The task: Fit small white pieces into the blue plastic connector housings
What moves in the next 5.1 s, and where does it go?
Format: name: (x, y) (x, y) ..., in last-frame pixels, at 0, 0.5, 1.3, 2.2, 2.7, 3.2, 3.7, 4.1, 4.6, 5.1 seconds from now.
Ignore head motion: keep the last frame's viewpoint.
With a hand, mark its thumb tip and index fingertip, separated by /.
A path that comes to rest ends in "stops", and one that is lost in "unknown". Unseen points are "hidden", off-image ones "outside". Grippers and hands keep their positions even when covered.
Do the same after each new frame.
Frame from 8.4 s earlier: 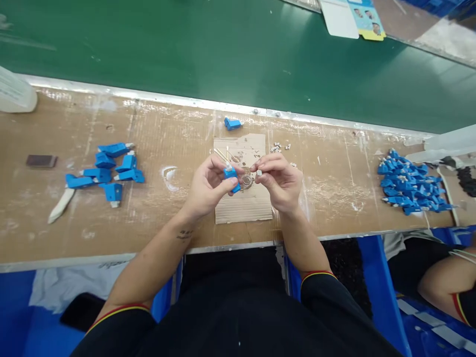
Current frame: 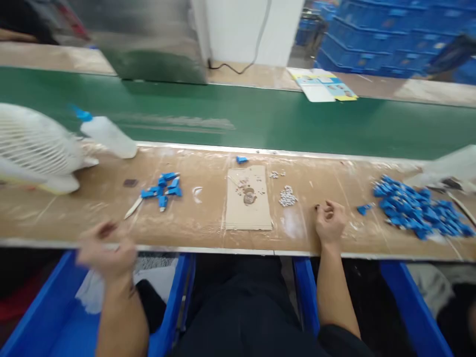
blue connector housing: (174, 191) (176, 195) (212, 170) (236, 191) (234, 191) (221, 181) (221, 180) (230, 181) (244, 187) (245, 188)
small white insert: hidden hidden hidden (249, 191) (247, 192) (249, 197) (249, 197) (258, 186) (253, 186) (250, 187)
right hand: (317, 206)/(320, 202) (289, 175)/(288, 176) (280, 199)/(279, 201) (246, 193)/(244, 192) (247, 194)/(243, 192) (252, 196)/(249, 198) (251, 195)/(250, 199) (255, 187)/(253, 186) (251, 189)/(250, 186) (249, 189)/(246, 186)

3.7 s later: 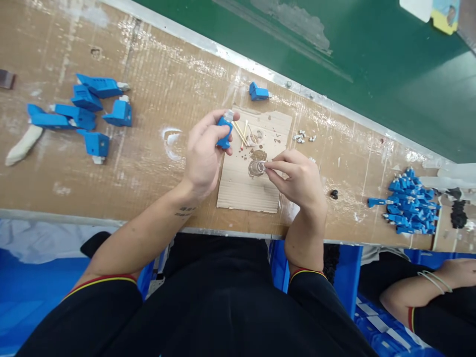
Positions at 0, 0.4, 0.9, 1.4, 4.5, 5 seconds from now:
blue connector housing: (225, 132) (245, 141) (272, 168) (271, 169) (358, 208) (379, 200)
small white insert: (261, 167) (295, 164) (292, 168) (284, 168) hidden hidden
left hand: (228, 123)/(232, 120) (249, 141)/(251, 125) (276, 172)/(273, 152) (277, 180)/(271, 154) unknown
right hand: (266, 166)/(260, 170) (289, 164)/(286, 162) (288, 173)/(285, 167) (280, 171)/(279, 165) (365, 203)/(367, 201) (379, 191)/(375, 187)

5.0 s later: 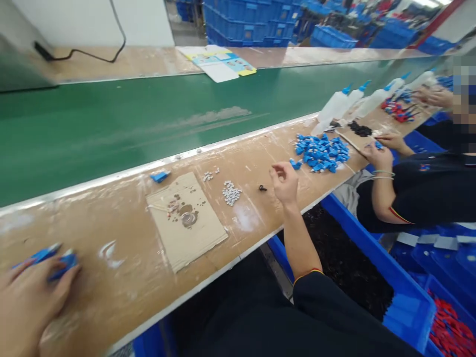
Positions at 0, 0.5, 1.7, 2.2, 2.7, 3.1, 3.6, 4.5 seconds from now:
blue connector housing: hidden hidden hidden hidden hidden (115, 238) (113, 227) (118, 227)
small white insert: hidden hidden hidden hidden hidden (173, 205) (186, 215) (183, 207)
right hand: (269, 169)/(269, 167) (225, 188)/(222, 191) (164, 244)/(173, 238) (169, 245)/(168, 244) (164, 232)/(167, 228) (171, 210)/(170, 208) (188, 215)/(186, 218) (184, 208)/(182, 209)

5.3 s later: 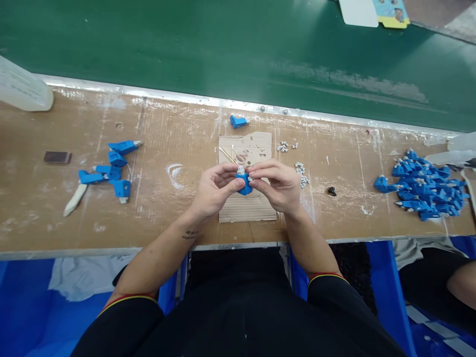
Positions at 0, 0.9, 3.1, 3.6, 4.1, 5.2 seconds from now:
blue connector housing: (243, 182) (243, 185) (379, 188) stops
blue connector housing: (123, 147) (123, 147) hidden (212, 162) (226, 180) (228, 184)
left hand: (248, 185)/(242, 172) (257, 191)/(246, 177) unknown
right hand: (248, 182)/(244, 179) (251, 182)/(239, 181) (341, 176)/(338, 173) (308, 178)/(304, 179) (244, 183)/(242, 181) (245, 187)/(237, 186)

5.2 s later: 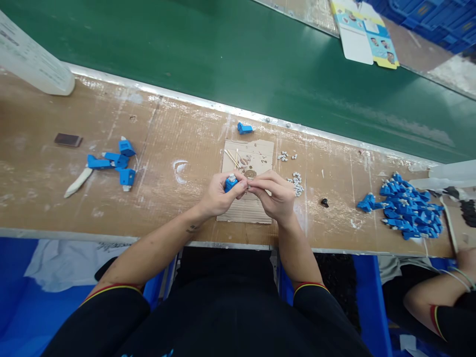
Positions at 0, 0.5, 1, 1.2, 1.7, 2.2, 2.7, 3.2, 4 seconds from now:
blue connector housing: (231, 183) (231, 183) (218, 168) (217, 168) (242, 179) (238, 179) (215, 161) (219, 159) (247, 182)
small white insert: (248, 185) (247, 185) (254, 180) (253, 181) (259, 175) (265, 179) (254, 181) (253, 183) (260, 180)
left hand: (256, 184)/(244, 191) (248, 179)/(245, 188) (218, 161)/(219, 160) (218, 163)/(218, 161) (243, 178)/(243, 171) (248, 180)/(232, 172) (225, 153)/(204, 155) (220, 156)/(210, 150) (256, 197)/(249, 176)
right hand: (247, 187)/(241, 185) (246, 186)/(241, 184) (256, 181)/(253, 182) (254, 180)/(250, 183) (259, 175)/(255, 174) (266, 178)/(259, 176) (256, 180)/(253, 183) (255, 180)/(251, 184) (260, 181)/(256, 180)

